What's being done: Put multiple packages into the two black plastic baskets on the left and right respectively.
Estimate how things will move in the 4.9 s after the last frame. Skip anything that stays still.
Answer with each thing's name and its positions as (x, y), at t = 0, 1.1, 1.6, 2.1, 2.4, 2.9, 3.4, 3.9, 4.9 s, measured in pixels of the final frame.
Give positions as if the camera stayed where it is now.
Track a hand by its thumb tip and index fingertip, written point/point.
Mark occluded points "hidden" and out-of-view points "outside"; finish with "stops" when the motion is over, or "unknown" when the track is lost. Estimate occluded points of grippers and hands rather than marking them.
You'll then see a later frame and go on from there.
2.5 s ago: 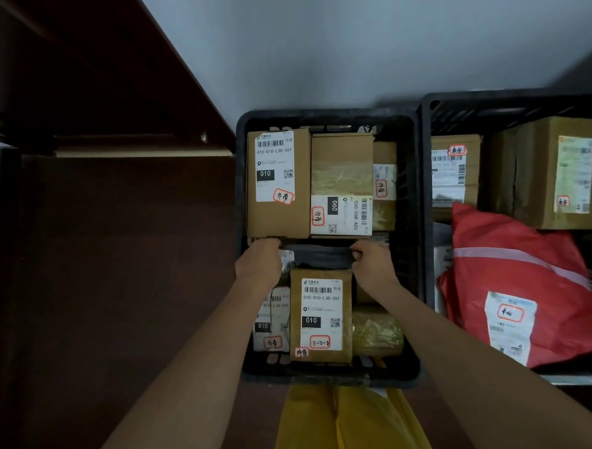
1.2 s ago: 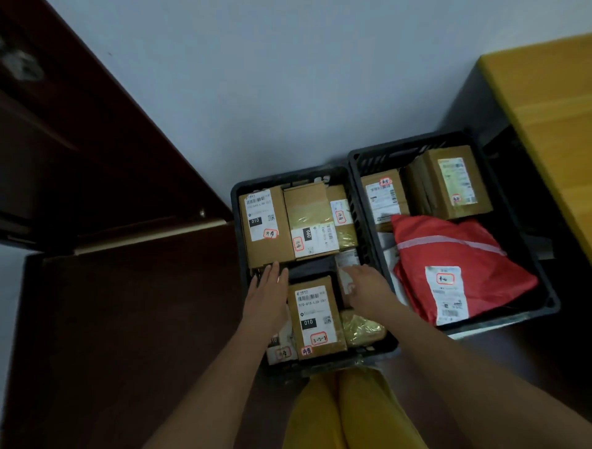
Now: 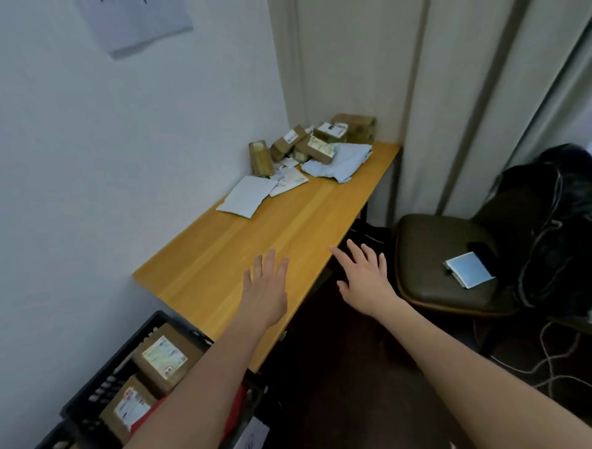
large white padded envelope: (247, 195) (247, 195) (247, 195) (247, 195) (248, 195) (258, 206) (249, 205) (233, 165) (189, 150)
left hand: (282, 288)/(283, 251) (266, 208)/(260, 191) (269, 200)/(261, 190) (258, 208)/(250, 196) (255, 205)/(248, 193) (261, 215)/(256, 208) (242, 211)/(242, 203) (224, 183)/(218, 172) (189, 170)/(178, 165)
right hand: (339, 277)/(333, 240) (303, 187)/(296, 172) (293, 183)/(282, 175) (292, 195)/(282, 188) (292, 198)/(282, 189) (291, 193)/(284, 190) (275, 195)/(274, 190) (255, 162)/(250, 165) (232, 150)/(228, 153)

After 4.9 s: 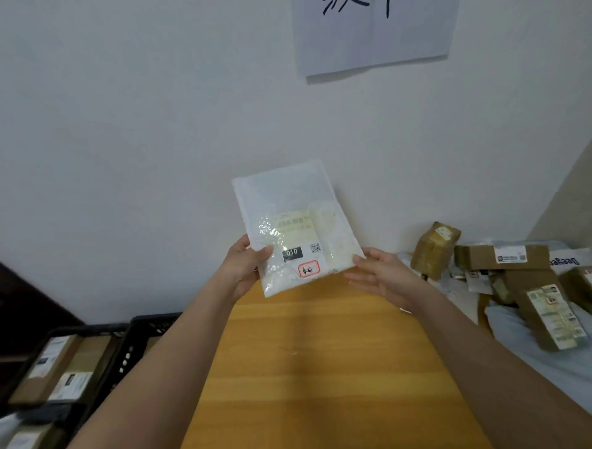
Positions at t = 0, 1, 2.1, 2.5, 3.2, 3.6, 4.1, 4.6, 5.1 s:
large white padded envelope: (295, 228) (138, 344) (139, 432) (144, 434) (150, 431) (152, 412) stops
left hand: (272, 252)/(272, 236) (81, 359)/(71, 354) (140, 405)/(150, 374) outside/(143, 406) outside/(156, 403) (148, 401)/(152, 358) (228, 364)/(224, 317) (338, 357)/(338, 309) (390, 327)/(395, 284)
right hand: (351, 258)/(348, 252) (185, 331)/(189, 318) (154, 434)/(164, 397) outside/(154, 417) (155, 447)/(162, 408) (163, 409)/(162, 367) (237, 378)/(240, 333) (372, 364)/(379, 318) (446, 357)/(454, 313)

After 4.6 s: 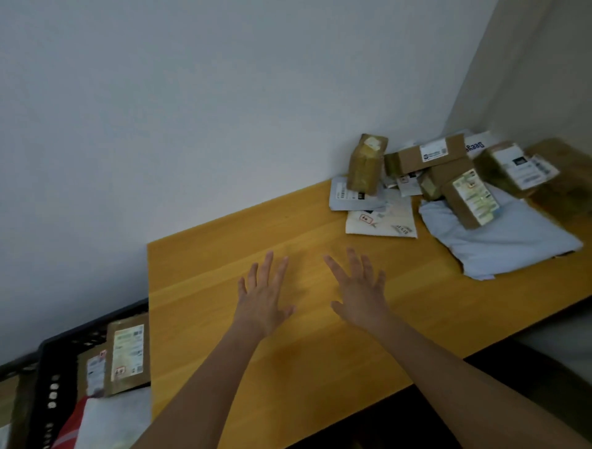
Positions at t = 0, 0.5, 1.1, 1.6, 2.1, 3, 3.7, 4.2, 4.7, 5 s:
small square white envelope: (383, 216) (383, 216) (383, 216) (381, 220) (368, 246) (332, 281) (254, 333) outside outside outside
left hand: (296, 304)/(283, 255) (340, 256)/(336, 210) (364, 246)/(356, 216) (362, 244)/(354, 226) (344, 278)/(341, 260) (302, 301)/(302, 299) (214, 368)/(217, 366) outside outside outside
right hand: (331, 298)/(327, 251) (396, 265)/(395, 222) (407, 246)/(394, 218) (403, 250)/(391, 227) (392, 287)/(381, 263) (363, 279)/(358, 263) (289, 316)/(286, 309) outside/(137, 441) outside outside/(113, 430)

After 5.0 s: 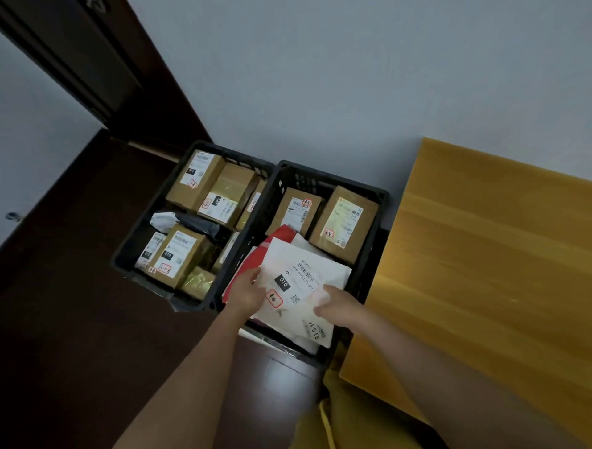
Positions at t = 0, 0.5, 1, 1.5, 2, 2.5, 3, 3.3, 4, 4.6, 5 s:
small square white envelope: (302, 291) (310, 288) (307, 289) (308, 288) (313, 283) stops
left hand: (260, 286)/(259, 270) (274, 307)/(286, 275) (272, 305)/(284, 276) (292, 274)/(304, 240) (444, 302)/(462, 256) outside outside outside outside outside outside
right hand: (319, 306)/(326, 282) (317, 315)/(318, 289) (306, 316)/(313, 291) (321, 303)/(342, 263) (442, 336)/(499, 295) outside outside outside outside outside outside

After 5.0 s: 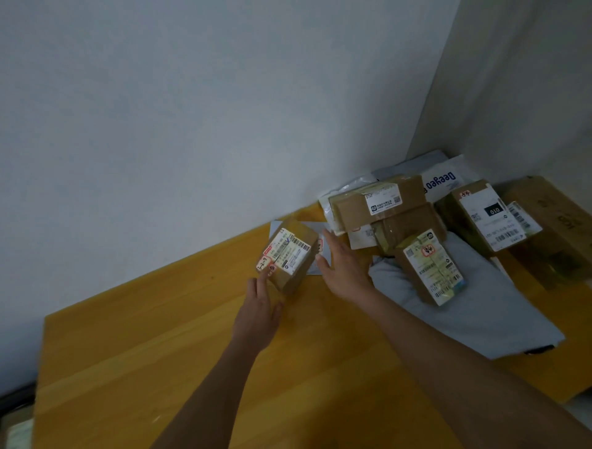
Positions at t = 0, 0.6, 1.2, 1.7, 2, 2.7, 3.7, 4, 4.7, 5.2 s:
small taped cardboard box: (288, 256) (292, 254) (298, 301) (299, 301) (280, 316) outside outside outside outside outside
left hand: (282, 298)/(266, 264) (293, 283)/(275, 251) (279, 321)/(263, 279) (277, 304)/(264, 300) (262, 322)/(260, 320) outside outside outside outside outside
right hand: (317, 253)/(323, 227) (320, 281)/(323, 254) (314, 297)/(314, 269) (313, 300)/(312, 269) (291, 315)/(286, 288) outside outside outside outside outside

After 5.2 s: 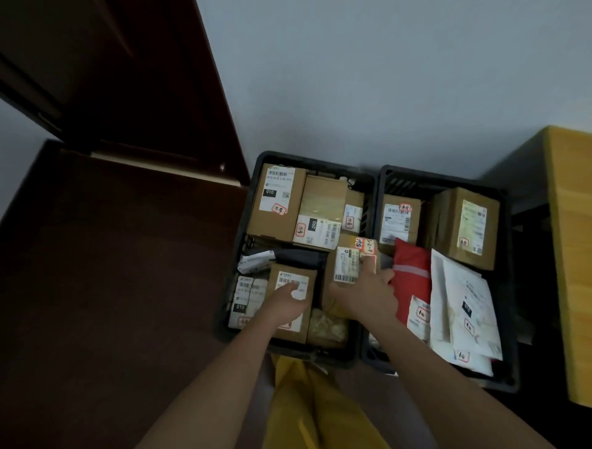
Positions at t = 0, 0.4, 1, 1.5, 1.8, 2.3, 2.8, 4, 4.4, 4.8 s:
small taped cardboard box: (351, 273) (341, 269) (335, 278) (341, 278) (336, 276) (339, 281) (356, 296) hidden hidden hidden
left hand: (309, 297)/(297, 280) (300, 315)/(291, 290) (296, 315)/(293, 290) (300, 308)/(294, 288) (297, 312)/(295, 289) (297, 324)/(292, 292) (342, 321)/(337, 270) outside outside outside
right hand: (330, 285)/(361, 262) (323, 285)/(351, 258) (323, 300)/(341, 270) (319, 290)/(353, 267) (321, 286)/(346, 258) (340, 301)/(339, 282) (390, 336)/(417, 290) outside outside outside

